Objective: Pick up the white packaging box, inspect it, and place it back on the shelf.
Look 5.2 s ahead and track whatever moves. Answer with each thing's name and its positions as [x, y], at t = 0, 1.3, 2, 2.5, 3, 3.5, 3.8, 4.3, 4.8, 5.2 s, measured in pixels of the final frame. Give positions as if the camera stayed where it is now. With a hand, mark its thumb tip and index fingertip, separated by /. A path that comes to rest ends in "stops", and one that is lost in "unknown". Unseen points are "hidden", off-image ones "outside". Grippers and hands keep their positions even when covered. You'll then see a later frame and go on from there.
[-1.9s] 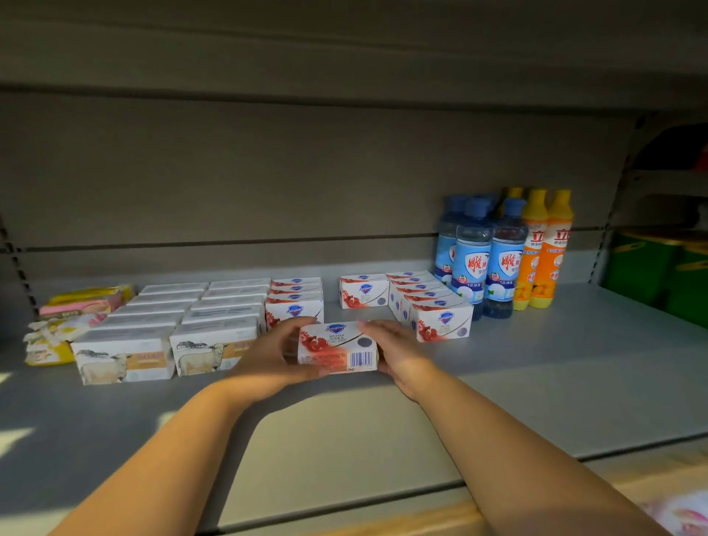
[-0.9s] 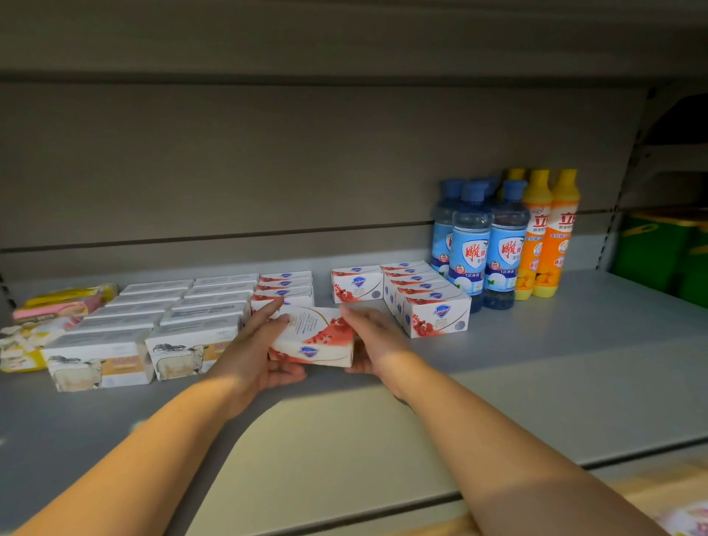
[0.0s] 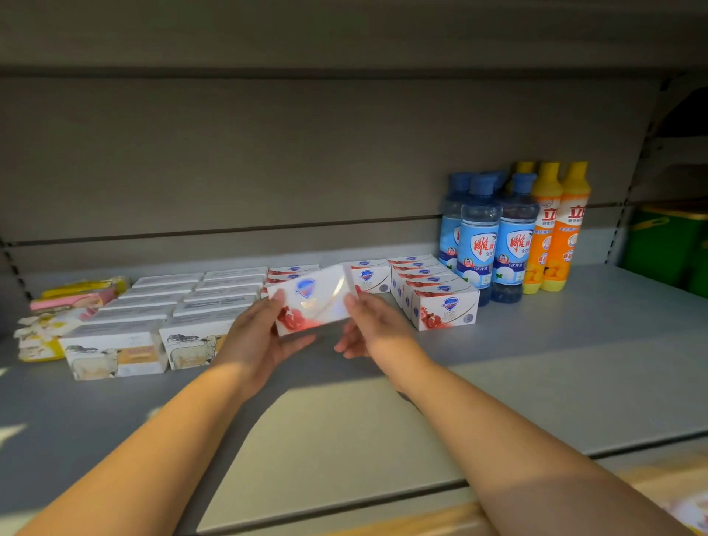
white pomegranate soap box: [313, 300] [335, 329] [321, 336] [348, 348] [348, 339] [343, 297] [344, 287] [347, 285] [357, 282] [357, 282]
white pomegranate soap box: [272, 287] [272, 287] [272, 287] [272, 287] [272, 287] [272, 287] [272, 287] [272, 287] [272, 287] [281, 299]
left hand: [283, 293]/[301, 292] [341, 348]/[349, 319] [305, 318]/[319, 330] [333, 353]/[331, 341] [332, 369]/[314, 357] [333, 368]/[321, 345] [333, 368]/[322, 343] stops
right hand: [339, 294]/[334, 307] [352, 317]/[345, 293] [350, 310]/[346, 325] [359, 336]/[346, 305] [343, 345]/[342, 296] [341, 311]/[339, 278] [344, 299]/[344, 265] [343, 294]/[346, 261] [325, 289]/[328, 256] [315, 315]/[310, 284]

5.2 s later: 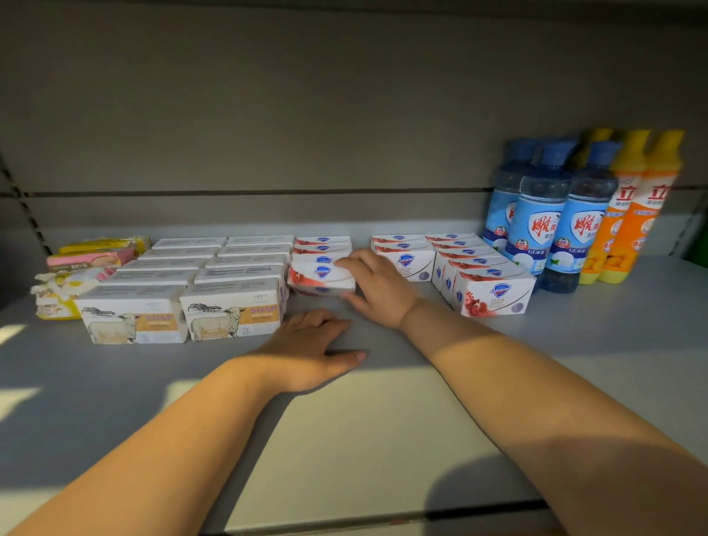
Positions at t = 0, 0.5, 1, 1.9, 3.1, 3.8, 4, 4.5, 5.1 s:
white pomegranate soap box: [322, 273] [381, 290] [372, 309] [369, 289] [383, 307] [351, 303] [354, 294] [368, 287] [385, 291]
left hand: [362, 350]/[351, 316] [349, 343]/[345, 323] [341, 293]/[345, 293] [340, 286]/[340, 267] [357, 310]/[333, 248] [357, 310]/[386, 317] [343, 298]/[369, 308] [369, 303]/[350, 245] [363, 311]/[366, 270]
right hand: [345, 291]/[341, 258] [393, 303]/[403, 288] [391, 291]/[385, 291] [367, 342]/[398, 246] [381, 305]/[392, 276] [333, 315]/[364, 257] [341, 307]/[362, 263] [365, 318]/[378, 273] [378, 303]/[398, 260]

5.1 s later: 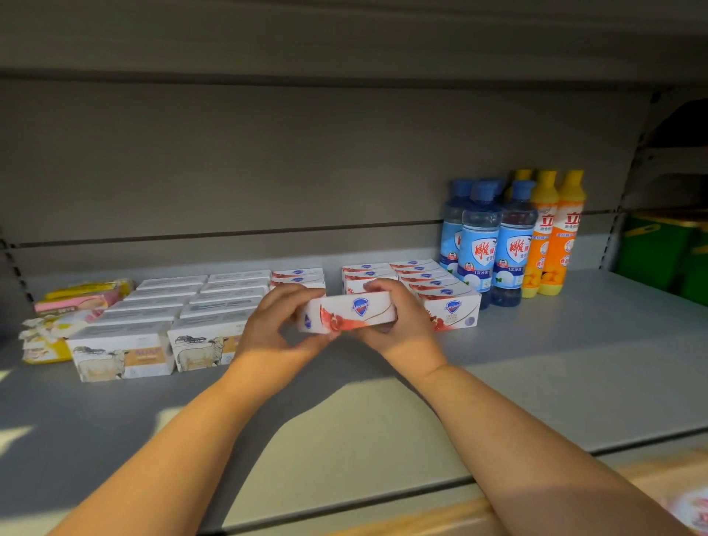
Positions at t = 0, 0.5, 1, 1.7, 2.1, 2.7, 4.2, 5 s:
white pomegranate soap box: [347, 312] [345, 340] [341, 345] [365, 305] [363, 297] [378, 289] stops
white pomegranate soap box: [299, 282] [299, 282] [299, 282] [299, 282] [299, 282] [299, 282] [329, 323] [352, 332]
left hand: [332, 331]/[332, 295] [330, 338]/[325, 339] [340, 370]/[341, 343] [335, 371]/[323, 341] [334, 372]/[326, 339] [335, 373]/[325, 340] [304, 339]/[295, 345] [318, 334]/[304, 307]
right hand: [346, 323]/[360, 286] [356, 329]/[357, 308] [348, 360]/[345, 306] [383, 303]/[379, 274] [380, 295]/[378, 269] [359, 292]/[348, 259] [344, 328]/[347, 300] [351, 303]/[354, 314]

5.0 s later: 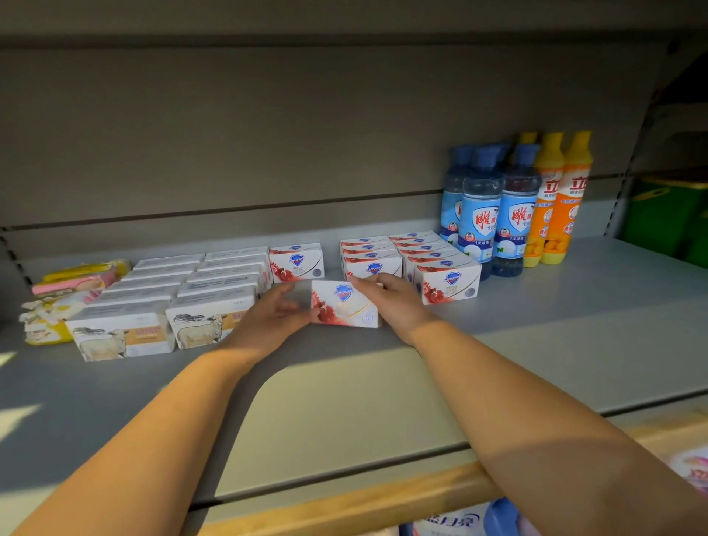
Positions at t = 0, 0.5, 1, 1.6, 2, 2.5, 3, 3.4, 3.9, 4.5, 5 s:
white pomegranate soap box: [344, 304] [322, 297] [328, 280] [323, 284] [313, 289] [321, 289] [302, 287] [308, 275] [345, 274] [322, 285] [360, 309]
left hand: [316, 309]/[301, 283] [304, 285]/[314, 287] [290, 268]/[307, 275] [292, 275]/[308, 269] [303, 291]/[296, 266] [311, 290]/[315, 279] [307, 294]/[336, 297] [294, 272]/[276, 259] [328, 300]/[321, 256] [300, 275]/[309, 290] [333, 339]/[329, 316]
right hand: [349, 277]/[353, 289] [333, 291]/[327, 291] [345, 304]/[339, 260] [338, 298]/[334, 270] [344, 295]/[336, 244] [336, 264]/[337, 256] [293, 312]/[299, 239] [315, 297]/[323, 250] [352, 280]/[359, 242] [337, 272]/[334, 277] [361, 316]/[355, 277]

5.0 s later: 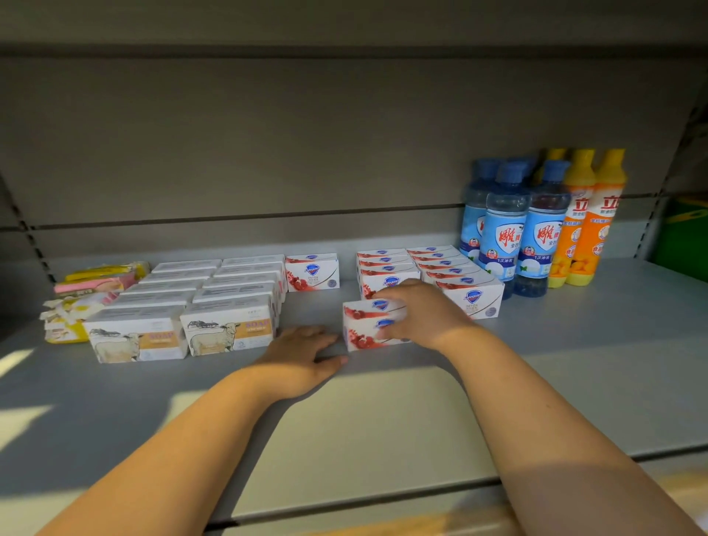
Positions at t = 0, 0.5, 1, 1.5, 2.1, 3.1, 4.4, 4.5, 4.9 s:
white pomegranate soap box: [375, 324] [381, 305] [384, 289] [388, 289] [404, 291] stops
white pomegranate soap box: [312, 272] [312, 272] [312, 272] [312, 272] [312, 272] [304, 279] [337, 322] [341, 323] [353, 309]
left hand: [346, 354]/[343, 329] [343, 354]/[340, 328] [344, 354]/[342, 328] [343, 355]/[340, 328] [335, 356]/[332, 330] [325, 373]/[326, 336] [312, 309]/[322, 323] [318, 310]/[325, 323] [301, 281]/[326, 298]
right hand: [376, 331]/[372, 290] [357, 322]/[358, 278] [360, 304]/[364, 265] [366, 304]/[371, 265] [337, 293]/[327, 265] [310, 286]/[329, 263] [351, 312]/[355, 297] [356, 302]/[359, 300] [363, 326]/[376, 281]

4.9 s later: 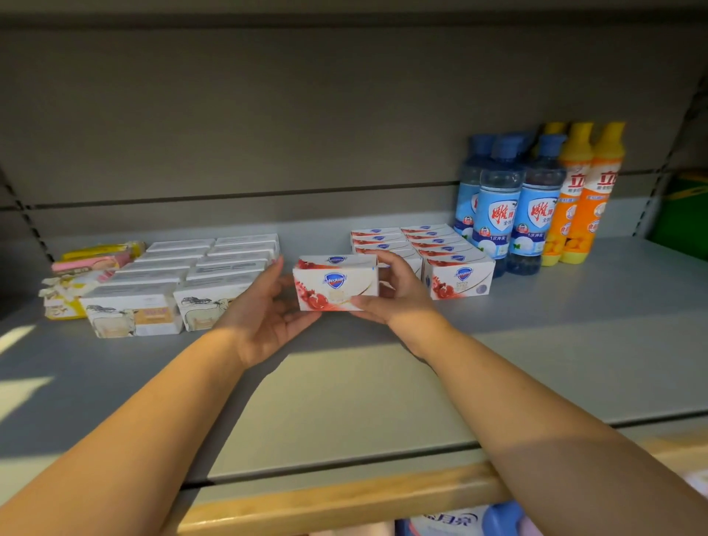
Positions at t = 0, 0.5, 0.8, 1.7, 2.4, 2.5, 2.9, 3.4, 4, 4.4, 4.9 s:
white pomegranate soap box: [336, 283] [320, 296] [335, 280] [323, 289] [331, 288] [318, 286] [314, 292] [293, 282] [356, 303] [347, 285] [366, 313]
left hand: [290, 257]/[316, 274] [297, 280]/[309, 272] [339, 309]/[331, 275] [307, 280]/[322, 293] [323, 277]/[323, 272] [295, 262]/[307, 272] [308, 283]/[327, 323] [286, 280]/[315, 309] [362, 318]/[363, 283] [353, 293]/[335, 274] [342, 320]/[341, 309]
right hand: [352, 302]/[364, 258] [337, 320]/[317, 295] [342, 283]/[352, 271] [341, 291]/[338, 284] [374, 259]/[354, 308] [365, 263]/[349, 304] [325, 284]/[329, 292] [337, 269]/[317, 271] [359, 297]/[352, 299] [352, 303]/[362, 274] [367, 319]/[356, 280]

